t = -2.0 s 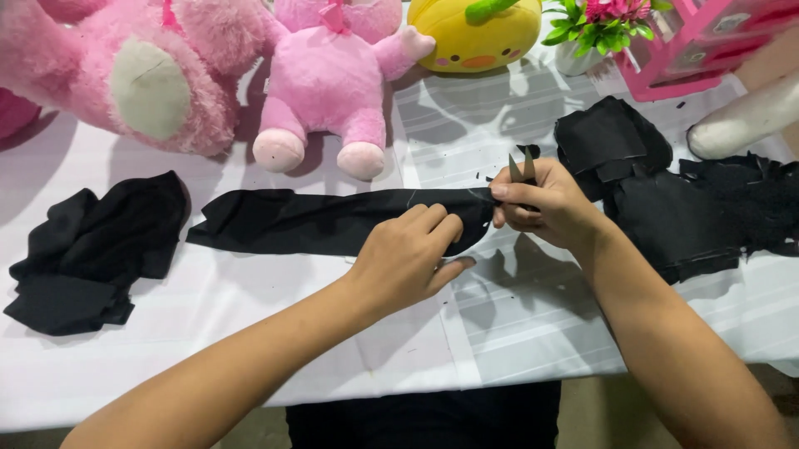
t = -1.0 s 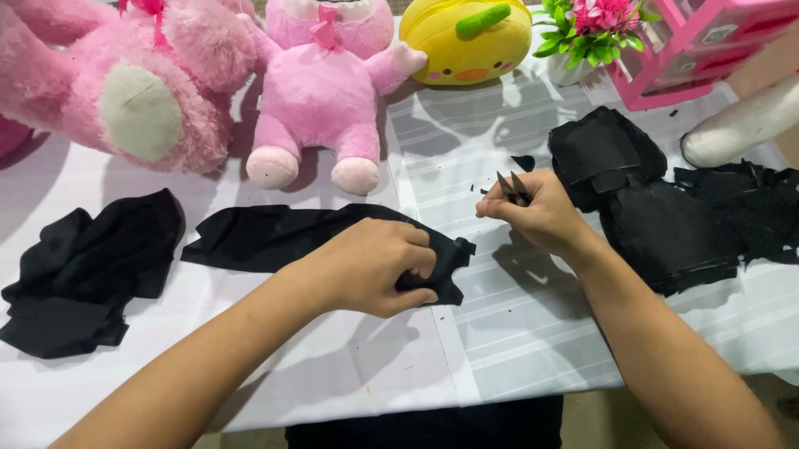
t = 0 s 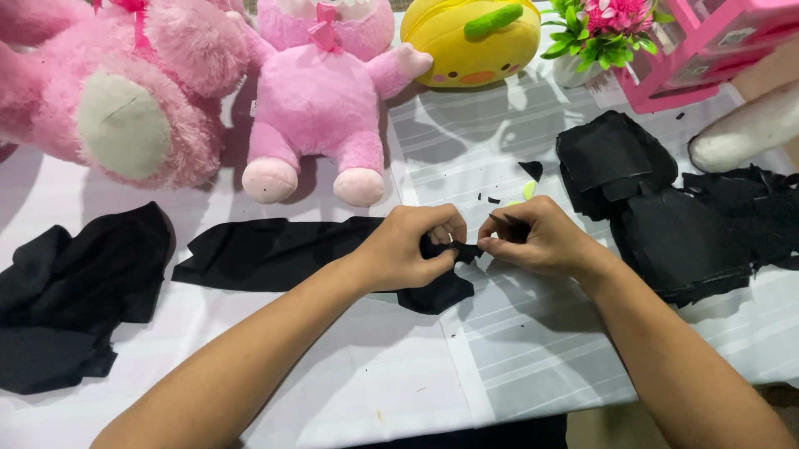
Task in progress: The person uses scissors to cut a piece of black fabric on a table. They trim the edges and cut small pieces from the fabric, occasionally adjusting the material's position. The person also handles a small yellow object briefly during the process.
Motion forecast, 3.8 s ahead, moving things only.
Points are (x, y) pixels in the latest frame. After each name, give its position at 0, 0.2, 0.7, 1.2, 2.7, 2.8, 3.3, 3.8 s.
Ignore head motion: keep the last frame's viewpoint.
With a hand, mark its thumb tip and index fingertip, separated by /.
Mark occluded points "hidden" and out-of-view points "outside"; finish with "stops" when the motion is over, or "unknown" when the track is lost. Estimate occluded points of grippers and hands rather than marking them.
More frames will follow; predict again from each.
left hand: (453, 254)/(461, 241) (454, 258)/(464, 233) (458, 255)/(479, 246) (462, 234)/(477, 219) (451, 263)/(480, 234) (450, 264)/(481, 234) (451, 268)/(481, 235) (451, 274)/(482, 241)
right hand: (483, 245)/(481, 247) (484, 240)/(483, 244) (484, 237)/(484, 243) (517, 210)/(488, 225) (492, 244)/(486, 246) (490, 243)/(485, 245) (488, 245)/(484, 249) (487, 251)/(487, 255)

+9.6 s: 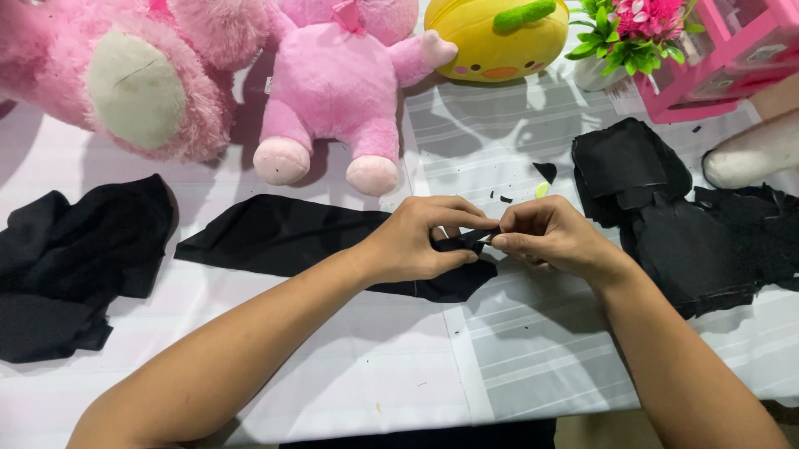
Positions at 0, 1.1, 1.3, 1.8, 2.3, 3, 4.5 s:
small black thread snips: (504, 244) (504, 243) (504, 242) (503, 243) (503, 241) (503, 240) (516, 202)
left hand: (474, 254)/(494, 226) (475, 253)/(497, 225) (476, 253)/(499, 224) (473, 251)/(497, 219) (475, 249)/(497, 216) (476, 249)/(497, 214) (472, 219)/(493, 193)
right hand: (496, 245)/(500, 251) (494, 243)/(498, 248) (493, 243)/(498, 249) (490, 242)/(499, 249) (487, 239)/(495, 247) (485, 240)/(491, 246) (492, 204)/(491, 214)

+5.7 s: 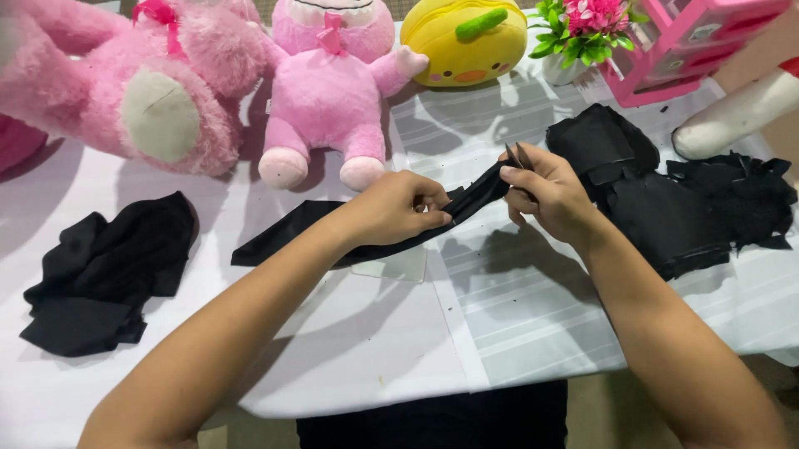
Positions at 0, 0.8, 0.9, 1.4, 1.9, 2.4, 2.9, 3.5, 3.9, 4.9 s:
long black fabric strip: (372, 249) (404, 290) (414, 290) (413, 244) (424, 242) (429, 230) (425, 243) (425, 251) stops
small black thread snips: (522, 168) (512, 193) (504, 190) (527, 153) (529, 165) (543, 144) (522, 157) (523, 159) stops
left hand: (441, 218)/(444, 215) (369, 286)/(366, 275) (414, 266)/(408, 235) (445, 215)/(449, 167) (429, 195)/(460, 187) (432, 197)/(456, 184) (448, 223)/(461, 194) (445, 216)/(472, 213) (448, 223)/(473, 219) (444, 222)/(471, 210)
right hand: (506, 172)/(498, 176) (490, 220)/(479, 213) (486, 212)/(472, 205) (503, 155)/(496, 153) (506, 171)/(501, 174) (514, 148)/(502, 151) (495, 165)/(488, 165) (495, 167)/(489, 166) (497, 163)/(489, 160) (496, 164)/(487, 157)

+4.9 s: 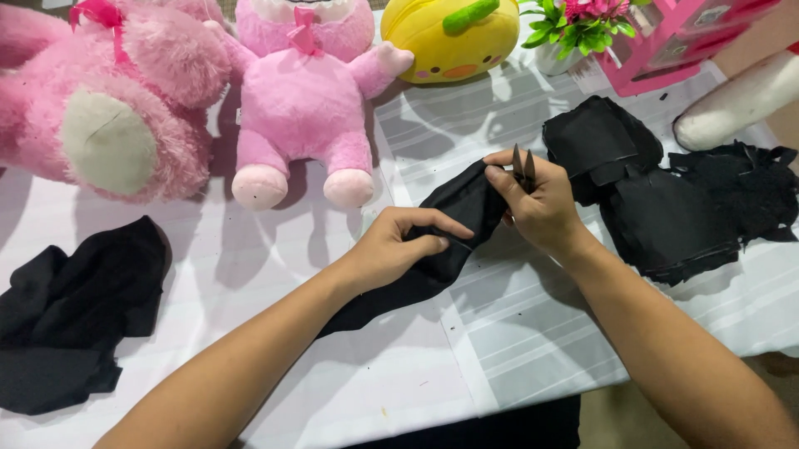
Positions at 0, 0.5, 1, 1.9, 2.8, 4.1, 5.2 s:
long black fabric strip: (422, 269) (425, 273) (423, 270) (395, 275) (393, 279) (394, 278) (399, 284)
small black thread snips: (524, 171) (518, 173) (516, 174) (492, 221) (478, 220) (469, 221) (471, 231)
left hand: (441, 241)/(471, 227) (449, 246)/(471, 236) (450, 243)/(468, 232) (427, 209)/(442, 189) (440, 218)/(447, 188) (444, 226)/(447, 187) (448, 235)/(451, 191)
right hand: (494, 172)/(484, 164) (488, 170)/(481, 166) (491, 170)/(480, 166) (482, 205)/(467, 225) (468, 207)/(460, 226) (463, 217)/(456, 232) (458, 218)/(460, 234)

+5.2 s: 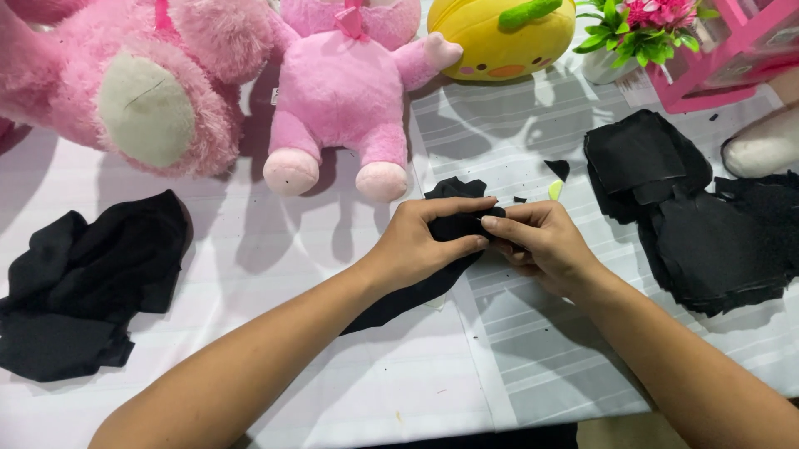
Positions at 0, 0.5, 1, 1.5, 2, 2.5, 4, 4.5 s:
long black fabric strip: (424, 284) (423, 286) (441, 271) (459, 256) (439, 273) (434, 264) (435, 279) (431, 282)
small black thread snips: (502, 237) (500, 239) (536, 194) (540, 200) (542, 196) (493, 243) (526, 227) (513, 231)
left hand: (484, 239)/(492, 194) (484, 241)/(493, 197) (475, 212)/(496, 195) (464, 217)/(493, 203) (466, 214)/(487, 195) (464, 199)/(489, 168) (464, 215)/(478, 188) (475, 222)/(485, 186)
right hand: (490, 222)/(490, 239) (488, 222)/(486, 235) (510, 198)/(508, 207) (518, 194)/(514, 205) (519, 191)/(518, 202) (467, 264)/(486, 260) (523, 216)/(496, 235) (510, 223)/(493, 245)

